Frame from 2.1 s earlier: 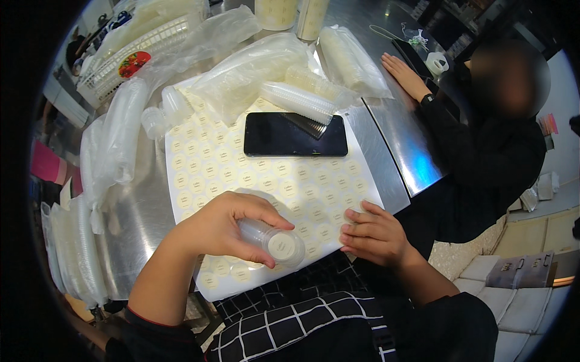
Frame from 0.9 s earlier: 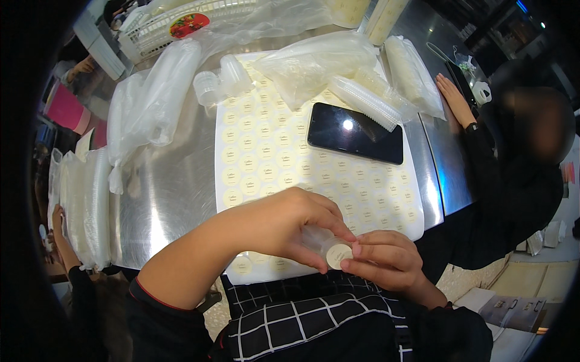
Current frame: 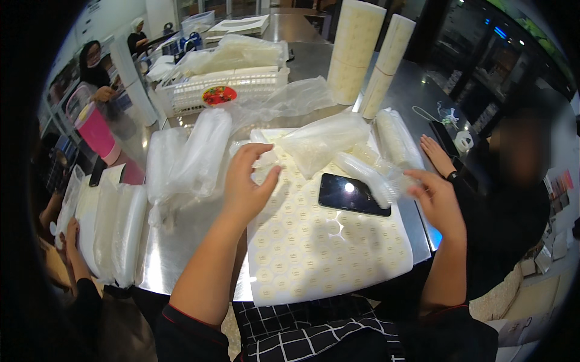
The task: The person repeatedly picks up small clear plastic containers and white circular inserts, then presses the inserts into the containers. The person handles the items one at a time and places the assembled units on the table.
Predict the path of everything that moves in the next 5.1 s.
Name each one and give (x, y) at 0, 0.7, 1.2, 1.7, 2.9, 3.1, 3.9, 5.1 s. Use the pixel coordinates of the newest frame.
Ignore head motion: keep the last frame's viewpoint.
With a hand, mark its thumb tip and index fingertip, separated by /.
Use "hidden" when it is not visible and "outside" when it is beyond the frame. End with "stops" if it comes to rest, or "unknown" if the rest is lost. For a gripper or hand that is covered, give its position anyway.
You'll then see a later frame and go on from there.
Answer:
stack of clear plastic cups: (263, 157) (255, 152) (287, 178) (334, 206) (320, 224) (330, 238) (307, 216) (314, 234)
left hand: (278, 174)/(273, 150) (249, 169)/(237, 140) (282, 188)/(275, 166) (332, 232)/(326, 211) (338, 243)/(341, 219) (340, 252)/(342, 241) (314, 219)/(326, 210) (311, 243)/(331, 230)
right hand: (413, 195)/(409, 178) (407, 189)/(410, 175) (345, 229)/(349, 195) (337, 218)/(340, 202) (323, 258)/(345, 199) (328, 265)/(345, 214) (352, 299)/(354, 286) (369, 276)/(369, 269)

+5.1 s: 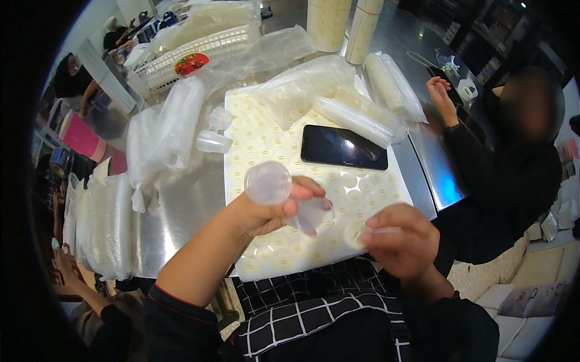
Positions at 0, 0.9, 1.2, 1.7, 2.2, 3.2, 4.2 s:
stack of clear plastic cups: (288, 197) (277, 206) (301, 221) (310, 209) (299, 168) (286, 184) (315, 242)
round white sticker: (357, 235) (306, 230) (326, 244) (326, 206) (325, 173) (303, 192) hidden
round white sticker: hidden hidden hidden hidden hidden (334, 229) (342, 250)
left hand: (286, 208)/(309, 190) (279, 230)/(294, 208) (313, 245)/(327, 227) (316, 228)/(331, 200) (305, 174)/(311, 163) (285, 194)/(295, 176) (316, 266)/(334, 233)
right hand: (360, 244)/(359, 236) (318, 258)/(301, 233) (330, 281)/(312, 226) (336, 249)/(335, 232) (325, 270)/(325, 256) (343, 235)/(343, 233) (345, 262)/(344, 259)

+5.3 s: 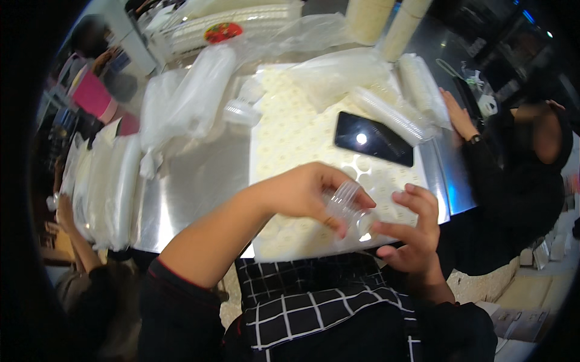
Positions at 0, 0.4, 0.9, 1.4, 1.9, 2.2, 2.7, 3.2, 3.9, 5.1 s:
stack of clear plastic cups: (349, 210) (350, 173) (350, 176) (350, 177) (349, 178) (348, 204) (343, 226) (344, 222) (340, 215) (344, 198)
round white sticker: (364, 225) (369, 183) (370, 187) (369, 189) (368, 190) (367, 217) hidden hidden hidden hidden
round white sticker: hidden hidden hidden hidden (308, 258) (382, 258) (372, 247) (370, 240) (361, 227) (362, 207)
left hand: (347, 235)/(366, 205) (355, 196)/(361, 169) (356, 199)/(361, 173) unknown
right hand: (369, 253)/(376, 221) (312, 260)/(313, 251) (311, 254)/(313, 249) (309, 253)/(309, 247) (314, 260)/(310, 249) (378, 265)/(382, 251) (375, 259)/(379, 253) (376, 251)/(374, 249) (369, 240)/(364, 233) (355, 236)/(365, 205)

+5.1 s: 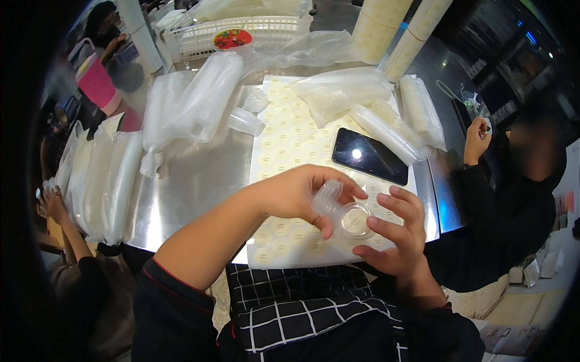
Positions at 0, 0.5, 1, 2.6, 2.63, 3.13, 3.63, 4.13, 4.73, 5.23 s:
stack of clear plastic cups: (340, 211) (340, 181) (341, 179) (329, 208) (329, 209) (331, 217) (326, 222) (319, 225) (337, 236) (344, 243)
round white sticker: (356, 221) (354, 192) (355, 191) hidden hidden hidden hidden hidden hidden hidden
round white sticker: hidden hidden hidden (343, 225) (342, 225) (342, 232) (335, 233) (327, 237) (350, 247) hidden
left hand: (333, 244)/(358, 202) (343, 200)/(351, 176) (342, 201)/(350, 178) (327, 235)/(344, 211) (326, 235)/(343, 213) (325, 242)/(341, 221) (316, 246)/(339, 220) (307, 247)/(334, 223) (328, 262)/(352, 233) (340, 263)/(361, 239)
right hand: (349, 248)/(360, 219) (270, 274)/(268, 263) (271, 269)/(272, 263) (343, 249)/(338, 231) (339, 253)/(336, 231) (336, 246)/(338, 219) (405, 242)/(407, 232) (390, 256)/(397, 246) (397, 250)/(401, 245) (371, 267)/(372, 261)

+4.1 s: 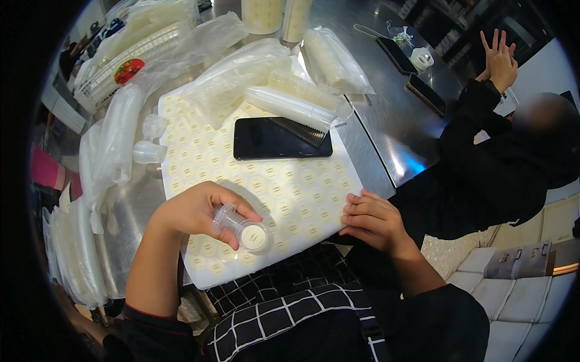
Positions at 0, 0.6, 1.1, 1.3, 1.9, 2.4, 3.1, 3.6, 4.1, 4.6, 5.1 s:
stack of clear plastic cups: (240, 228) (261, 233) (271, 239) (269, 239) (267, 230) (271, 232) (269, 233) (272, 238) stops
round white sticker: (254, 237) (279, 241) hidden hidden hidden hidden hidden hidden hidden hidden hidden
round white sticker: hidden hidden (299, 248) (291, 245) (286, 237) (288, 237) (285, 239) (288, 245) stops
left hand: (235, 254)/(257, 220) (260, 264)/(276, 225) (274, 262)/(289, 229) (272, 259)/(289, 229) (268, 251)/(283, 227) (269, 258)/(286, 222) (268, 264)/(283, 226) (272, 264)/(287, 229) stops
right hand: (344, 231)/(345, 219) (347, 224)/(349, 218) (310, 257)/(303, 253) (302, 255)/(295, 249) (300, 269)/(274, 245) (297, 258)/(284, 239) (317, 245)/(320, 237) (324, 234)/(324, 227) (320, 244)/(325, 233) (319, 243)/(317, 231) (319, 254)/(314, 250)

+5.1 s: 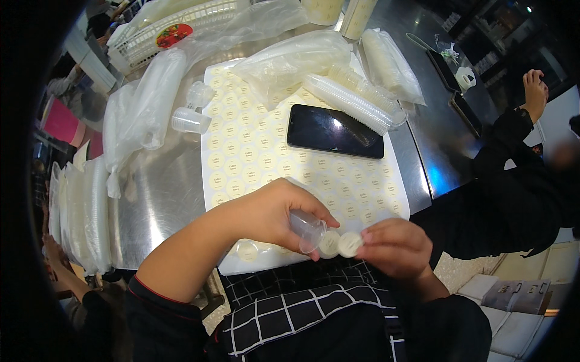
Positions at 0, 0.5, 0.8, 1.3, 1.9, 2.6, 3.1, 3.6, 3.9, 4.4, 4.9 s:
stack of clear plastic cups: (314, 233) (312, 235) (313, 235) (314, 236) (308, 224) (306, 220) (308, 224) (297, 186) (298, 194) (303, 230) (304, 233)
round white sticker: (350, 244) (330, 244) (331, 244) (331, 245) (326, 238) (323, 231) (322, 232) (309, 187) (311, 199) (315, 238) hidden
round white sticker: hidden hidden hidden hidden hidden hidden hidden hidden hidden (358, 211) (319, 245)
left hand: (307, 256)/(330, 227) (308, 260)/(328, 229) (306, 259)/(329, 229) (309, 261)/(329, 229) (308, 252)/(329, 223) (304, 254)/(325, 220) (303, 252)/(326, 216) (299, 222)/(312, 172) (296, 235)/(313, 183) (297, 258)/(321, 223) (302, 261)/(326, 230)
right hand: (359, 253)/(358, 248) (345, 256)/(337, 250) (343, 256)/(338, 250) (344, 256)/(338, 252) (337, 259)/(325, 240) (332, 268)/(330, 238) (322, 252)/(321, 222) (322, 254)/(323, 243) (324, 250)/(324, 246) (353, 224)/(354, 217) (332, 256)/(324, 248)

